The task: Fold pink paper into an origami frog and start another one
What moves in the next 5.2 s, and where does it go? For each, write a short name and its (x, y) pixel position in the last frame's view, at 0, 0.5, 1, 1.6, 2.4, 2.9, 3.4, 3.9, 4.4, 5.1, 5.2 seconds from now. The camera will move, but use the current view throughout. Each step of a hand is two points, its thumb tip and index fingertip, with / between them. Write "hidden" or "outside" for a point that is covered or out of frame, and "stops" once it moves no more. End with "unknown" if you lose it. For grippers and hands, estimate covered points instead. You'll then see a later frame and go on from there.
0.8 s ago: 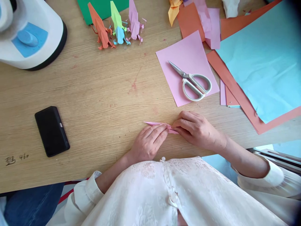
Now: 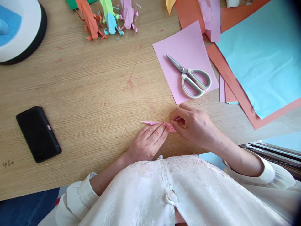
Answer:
partly folded pink origami frog: (162, 126) (163, 125) (164, 126) (165, 125) (165, 125) (166, 124) (167, 124) (166, 125) (167, 126) stops
left hand: (161, 141)/(171, 129) (160, 138)/(170, 127) (160, 139)/(170, 126) (162, 138)/(169, 126) (161, 139)/(170, 125) (162, 137)/(171, 124) (160, 134)/(173, 121) (162, 136)/(172, 123) (159, 138)/(171, 127) (156, 137)/(172, 129) (155, 137)/(171, 129)
right hand: (177, 120)/(176, 123) (177, 119)/(177, 120) (182, 118)/(178, 114) (180, 130)/(168, 123) (181, 122)/(175, 110) (181, 121)/(175, 110) (181, 122)/(175, 111) (180, 127)/(173, 117) (185, 127)/(181, 118) (173, 130)/(179, 131) (175, 129)/(179, 130)

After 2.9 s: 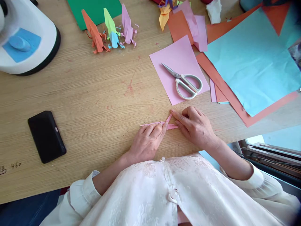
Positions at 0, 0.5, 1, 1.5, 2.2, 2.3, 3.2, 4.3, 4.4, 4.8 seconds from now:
left hand: (159, 136)/(168, 124) (158, 133)/(170, 121) (159, 135)/(168, 123) (156, 136)/(167, 126) (154, 136)/(168, 128) (153, 136)/(167, 128) (156, 131)/(170, 126) (155, 132)/(169, 129) stops
right hand: (176, 121)/(171, 111) (177, 121)/(171, 112) (176, 126)/(169, 118) (180, 125)/(176, 118) (170, 129)/(176, 130) (171, 129)/(175, 129) (169, 127)/(174, 130) stops

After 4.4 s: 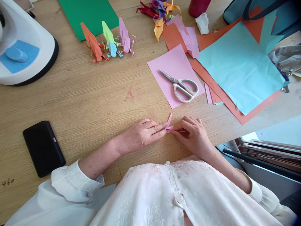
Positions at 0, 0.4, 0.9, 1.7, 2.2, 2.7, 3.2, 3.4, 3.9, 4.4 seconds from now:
left hand: (157, 134)/(172, 131) (156, 134)/(169, 132) (154, 135)/(170, 134) (154, 136)/(168, 133) (155, 136)/(170, 131) (156, 135)/(171, 131) (160, 139)/(170, 130) (162, 142)/(171, 131) (166, 153)/(168, 136) (170, 159)/(167, 139)
right hand: (173, 131)/(175, 133) (172, 129)/(174, 131) (172, 128)/(174, 130) (171, 129)/(172, 133) (176, 134)/(170, 136) (179, 138)/(167, 135) (179, 133)/(170, 135) (179, 134)/(169, 134) (176, 135)/(167, 135) (177, 138)/(167, 134)

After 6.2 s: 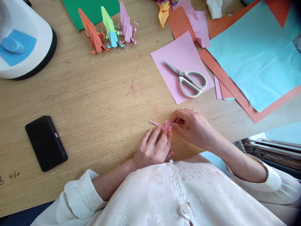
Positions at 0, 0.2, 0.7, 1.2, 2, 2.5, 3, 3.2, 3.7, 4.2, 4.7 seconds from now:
left hand: (177, 154)/(173, 134) (177, 154)/(173, 133) (176, 151)/(174, 131) (175, 150)/(174, 133) (174, 149)/(171, 135) (172, 149)/(172, 136) (173, 148)/(173, 132) (172, 147)/(174, 132) (173, 148)/(172, 132) (180, 153)/(173, 133) (179, 152)/(173, 134)
right hand: (174, 123)/(173, 125) (173, 121)/(170, 121) (174, 121)/(169, 122) (181, 124)/(174, 122) (178, 129)/(176, 132) (179, 132)/(175, 133) (181, 132)/(176, 132) (181, 133)/(177, 133) (178, 138)/(174, 132) (178, 143)/(169, 135) (177, 140)/(171, 131)

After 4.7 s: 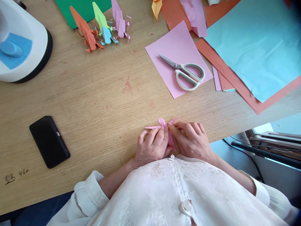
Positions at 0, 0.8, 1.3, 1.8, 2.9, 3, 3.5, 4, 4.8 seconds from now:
partly folded pink origami frog: (166, 127) (166, 128) (167, 128) (167, 130) (168, 132) (168, 133) (167, 135) (165, 132) (170, 131)
left hand: (177, 146)/(170, 129) (175, 145)/(172, 127) (174, 145)/(170, 128) (171, 145)/(170, 128) (171, 134)/(169, 134) (171, 135)/(169, 136) (169, 135)/(165, 135) (171, 136)/(169, 133) (172, 130)/(168, 134)
right hand: (175, 135)/(168, 125) (178, 134)/(169, 124) (183, 127)/(179, 115) (181, 130)/(183, 116) (168, 139)/(171, 137) (171, 138)/(172, 139) (170, 138)/(170, 140) (166, 135)/(167, 136) (168, 136)/(170, 139)

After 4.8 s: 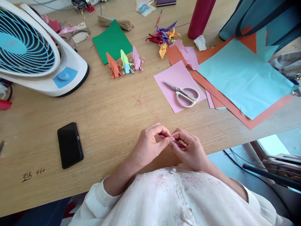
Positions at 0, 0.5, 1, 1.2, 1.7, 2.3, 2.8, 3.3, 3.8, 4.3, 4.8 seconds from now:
partly folded pink origami frog: (171, 138) (170, 139) (170, 142) (169, 143) (170, 133) (168, 134) (170, 135) (168, 136) (162, 131) (159, 128) (160, 127)
left hand: (173, 137)/(170, 140) (172, 138)/(168, 143) (171, 131)/(166, 142) (173, 128)/(172, 137) (171, 135)/(169, 135) (169, 134)/(167, 138) (169, 137)/(166, 140) (168, 137)/(173, 136) (165, 129)/(163, 131) (161, 125)/(156, 125) (163, 127)/(160, 126)
right hand: (169, 142)/(172, 146) (168, 144)/(172, 147) (168, 145)/(170, 148) (167, 147)/(169, 149) (172, 135)/(173, 137) (170, 136)/(170, 137) (173, 136)/(171, 139) (165, 136)/(166, 141) (176, 132)/(169, 129) (163, 134)/(164, 134) (163, 133)/(165, 139)

